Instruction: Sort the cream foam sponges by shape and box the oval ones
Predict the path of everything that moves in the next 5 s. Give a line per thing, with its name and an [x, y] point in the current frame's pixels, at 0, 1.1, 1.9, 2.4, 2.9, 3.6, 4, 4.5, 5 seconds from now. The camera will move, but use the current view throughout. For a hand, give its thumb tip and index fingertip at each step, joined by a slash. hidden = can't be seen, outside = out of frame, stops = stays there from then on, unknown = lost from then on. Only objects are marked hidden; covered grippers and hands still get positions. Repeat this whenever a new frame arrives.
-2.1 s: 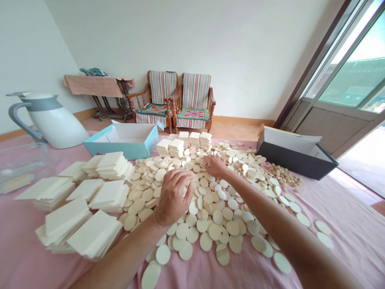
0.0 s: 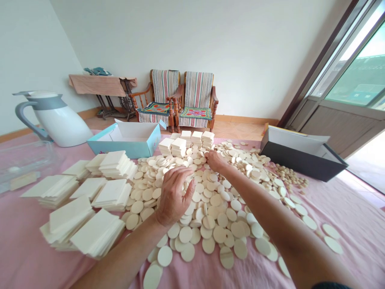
small cream foam pieces: [206, 157] [211, 163] [196, 165] [220, 159] hidden hidden hidden hidden hidden
right hand: [209, 160]/[206, 160] [214, 165]/[210, 166] [198, 168]/[197, 167] [222, 160]/[222, 162] unknown

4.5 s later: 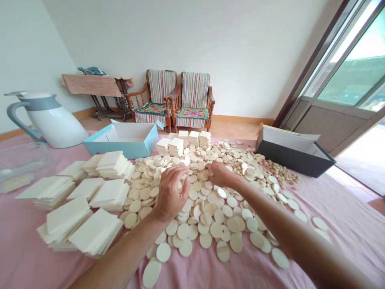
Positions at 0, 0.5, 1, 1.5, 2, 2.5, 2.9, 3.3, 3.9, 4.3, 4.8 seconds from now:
small cream foam pieces: hidden hidden [229, 168] [221, 172] [255, 161] hidden hidden hidden hidden hidden hidden
right hand: [213, 177]/[207, 172] [218, 165]/[211, 163] [230, 169]/[227, 171] [226, 174]/[220, 173] [255, 163]/[253, 163] [241, 169]/[235, 169] [221, 177]/[214, 174] [219, 180]/[210, 177] [218, 176]/[211, 177] [244, 163]/[240, 162] [254, 160]/[251, 160]

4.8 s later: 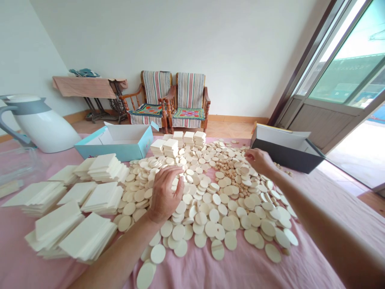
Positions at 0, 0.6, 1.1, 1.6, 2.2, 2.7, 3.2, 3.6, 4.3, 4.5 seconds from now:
small cream foam pieces: hidden hidden hidden hidden [228, 184] [220, 190] [236, 178] [269, 166] hidden hidden
right hand: [248, 159]/[245, 159] [214, 170]/[209, 171] [218, 178]/[217, 179] [269, 162]/[267, 163] [231, 189]/[226, 187] [222, 193]/[223, 194] [236, 179]/[238, 181] [267, 164]/[269, 165] [211, 140]/[215, 139] [213, 145]/[214, 144]

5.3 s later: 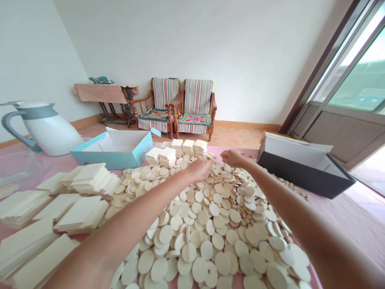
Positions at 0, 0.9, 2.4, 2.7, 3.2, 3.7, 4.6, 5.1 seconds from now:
left hand: [208, 168]/[211, 168] [198, 196]/[204, 194] [192, 188]/[198, 188] [181, 196]/[185, 197] [175, 202]/[178, 202] stops

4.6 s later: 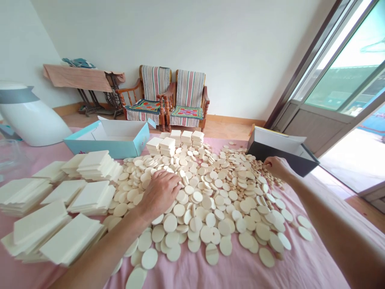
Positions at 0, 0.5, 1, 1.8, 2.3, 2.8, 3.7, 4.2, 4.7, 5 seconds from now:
right hand: [268, 164]/[264, 166] [217, 169]/[214, 171] [196, 175]/[192, 175] [264, 165]/[265, 167] [215, 157]/[212, 155] [202, 165]/[199, 165] [243, 161]/[242, 162] [226, 154]/[224, 155] [200, 159]/[197, 157] [212, 150]/[211, 149]

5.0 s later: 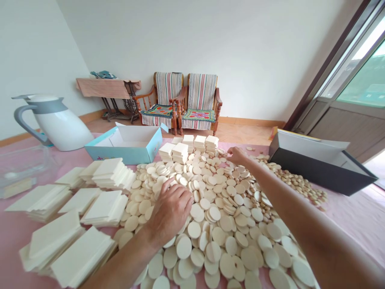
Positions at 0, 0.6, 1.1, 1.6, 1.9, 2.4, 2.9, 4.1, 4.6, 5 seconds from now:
small cream foam pieces: hidden [219, 154] [220, 158] [234, 158] [283, 168] hidden hidden hidden hidden hidden
left hand: [192, 196]/[194, 201] [192, 197]/[193, 201] [192, 196]/[193, 201] [192, 197]/[192, 201] [193, 196]/[193, 201] [193, 196]/[193, 200] [192, 197]/[193, 201] [210, 170]/[217, 171] [206, 162]/[210, 163] [211, 168]/[210, 166]
right hand: [228, 156]/[227, 155] [219, 158]/[221, 153] [221, 160]/[220, 158] [235, 162]/[234, 161] [282, 171]/[280, 171] [276, 162]/[272, 163] [219, 168]/[217, 161] [219, 160]/[218, 156] [218, 168]/[212, 159] [217, 168]/[215, 161]

